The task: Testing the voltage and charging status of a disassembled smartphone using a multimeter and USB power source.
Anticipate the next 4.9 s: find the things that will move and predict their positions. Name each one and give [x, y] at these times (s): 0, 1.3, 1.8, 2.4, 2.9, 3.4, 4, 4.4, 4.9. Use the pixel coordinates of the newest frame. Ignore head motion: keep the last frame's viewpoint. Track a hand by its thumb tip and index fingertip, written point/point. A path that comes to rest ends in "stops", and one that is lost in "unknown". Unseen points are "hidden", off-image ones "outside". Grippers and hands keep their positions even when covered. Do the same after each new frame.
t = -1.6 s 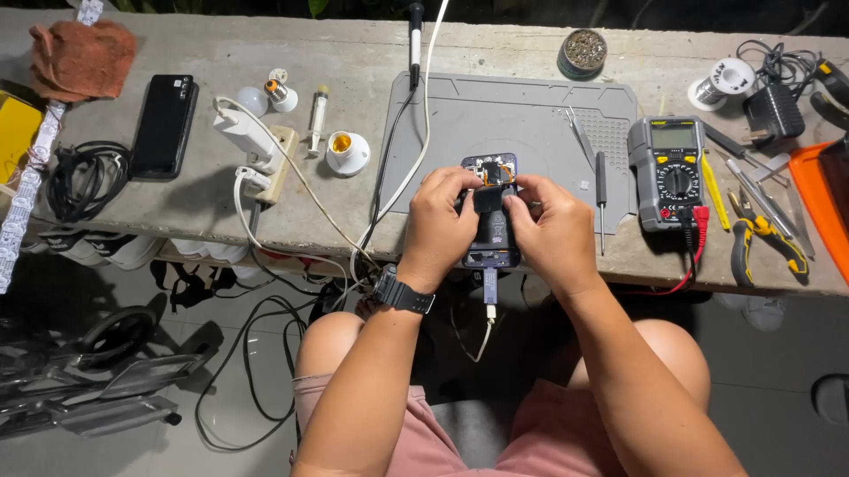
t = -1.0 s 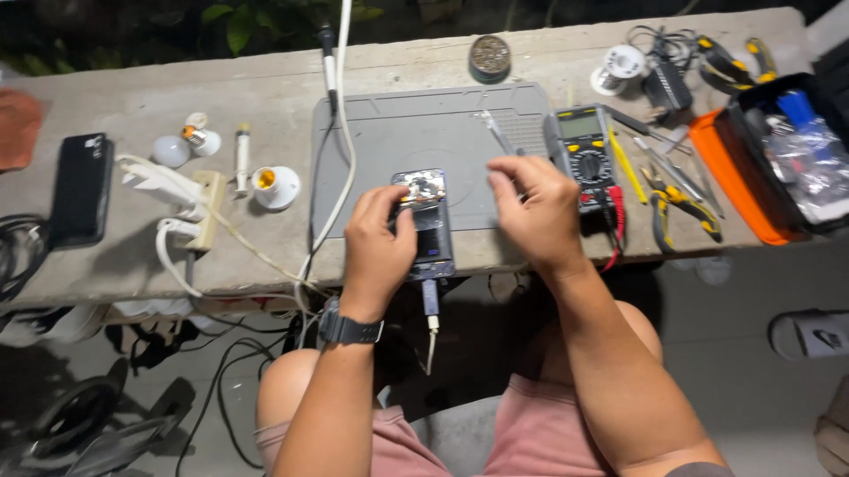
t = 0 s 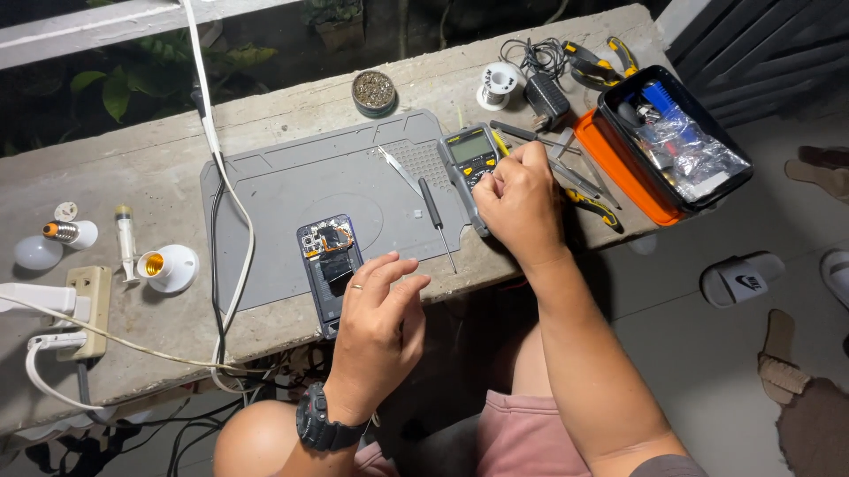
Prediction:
gray digital multimeter: [475, 172] [478, 178] [477, 179] [471, 184] [460, 177] [482, 151] [499, 148] [466, 157] [484, 177]
left hand: [406, 297]/[423, 282] [414, 292]/[422, 286] [425, 293]/[432, 285] [424, 293]/[432, 287] [434, 280]/[443, 269] [453, 170]/[460, 136] [452, 147]/[454, 143] [427, 161]/[437, 151] [506, 334]/[510, 325]
right hand: [496, 179]/[507, 195] [489, 192]/[483, 176] [489, 184]/[484, 180] [477, 199]/[473, 184] [450, 217]/[463, 144] [461, 186]/[523, 106] [473, 184]/[540, 100] [448, 194]/[508, 116] [529, 189]/[522, 180]

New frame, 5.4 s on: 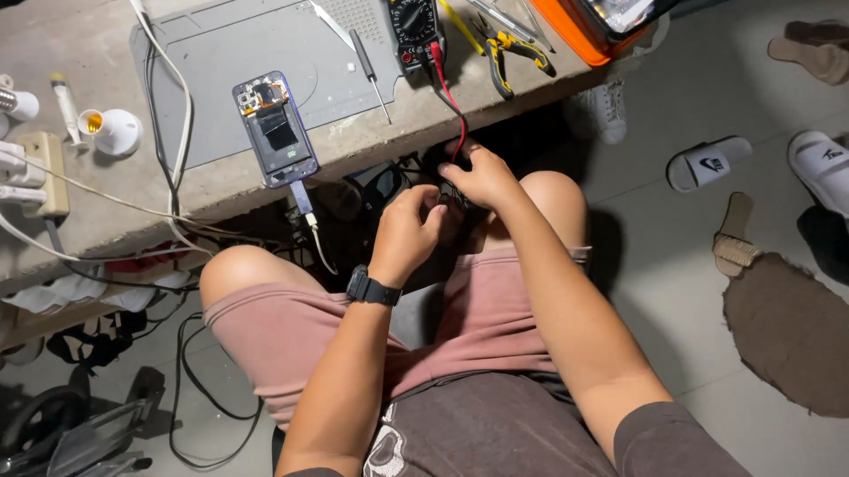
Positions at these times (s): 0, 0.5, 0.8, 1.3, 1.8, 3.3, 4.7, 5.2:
test probe with red lead: hidden [426, 212] [395, 191] [376, 279] [307, 286] [241, 101] [214, 129] [213, 126]
test probe with black lead: hidden [430, 202] [388, 200] [331, 224] hidden [222, 85] [301, 68] [305, 64]
left hand: [441, 207]/[436, 191] [426, 212]/[430, 227] [367, 161]/[381, 156] [344, 237]/[370, 241] [430, 287]/[427, 250] [239, 105]/[261, 107] [227, 115]/[231, 103] [233, 105]/[233, 96]
right hand: [436, 167]/[452, 154] [443, 155]/[422, 142] [390, 229]/[386, 257] [406, 231]/[351, 133] [328, 291]/[295, 250] [245, 89]/[219, 79] [278, 85]/[264, 74] [283, 80]/[276, 69]

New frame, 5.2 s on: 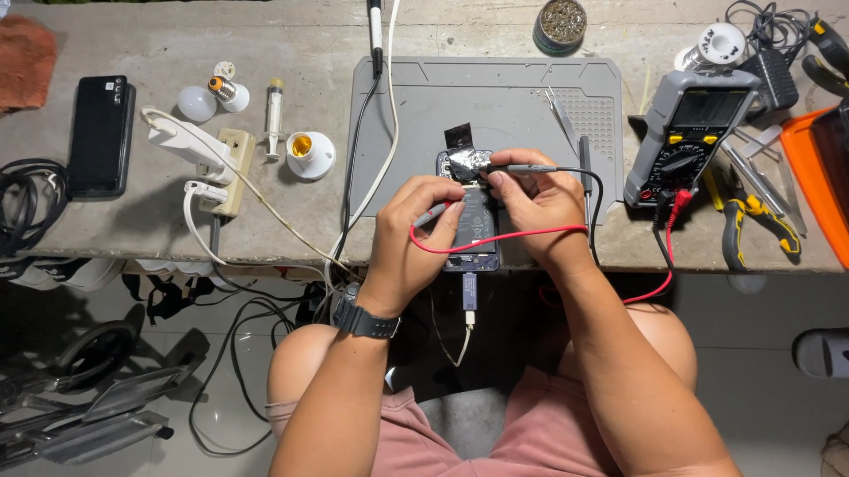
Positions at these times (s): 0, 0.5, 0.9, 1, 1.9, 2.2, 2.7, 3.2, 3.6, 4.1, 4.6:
test probe with red lead: [430, 215] [440, 191] [435, 184] stops
test probe with black lead: [528, 168] [557, 159] [553, 167] [554, 165] [554, 161] [547, 169] stops
left hand: [459, 201]/[465, 194] [468, 179]/[471, 176] [465, 177]/[468, 177] [466, 176]/[469, 176] [473, 176]/[474, 179] [471, 176]/[473, 179] [472, 179]/[473, 181] [470, 180]/[471, 181] [473, 181]/[473, 184] stops
right hand: [497, 174]/[495, 161] [525, 162]/[522, 154] [520, 173]/[528, 163] [520, 171]/[530, 160] [521, 172]/[528, 161] [517, 179]/[523, 171] stops

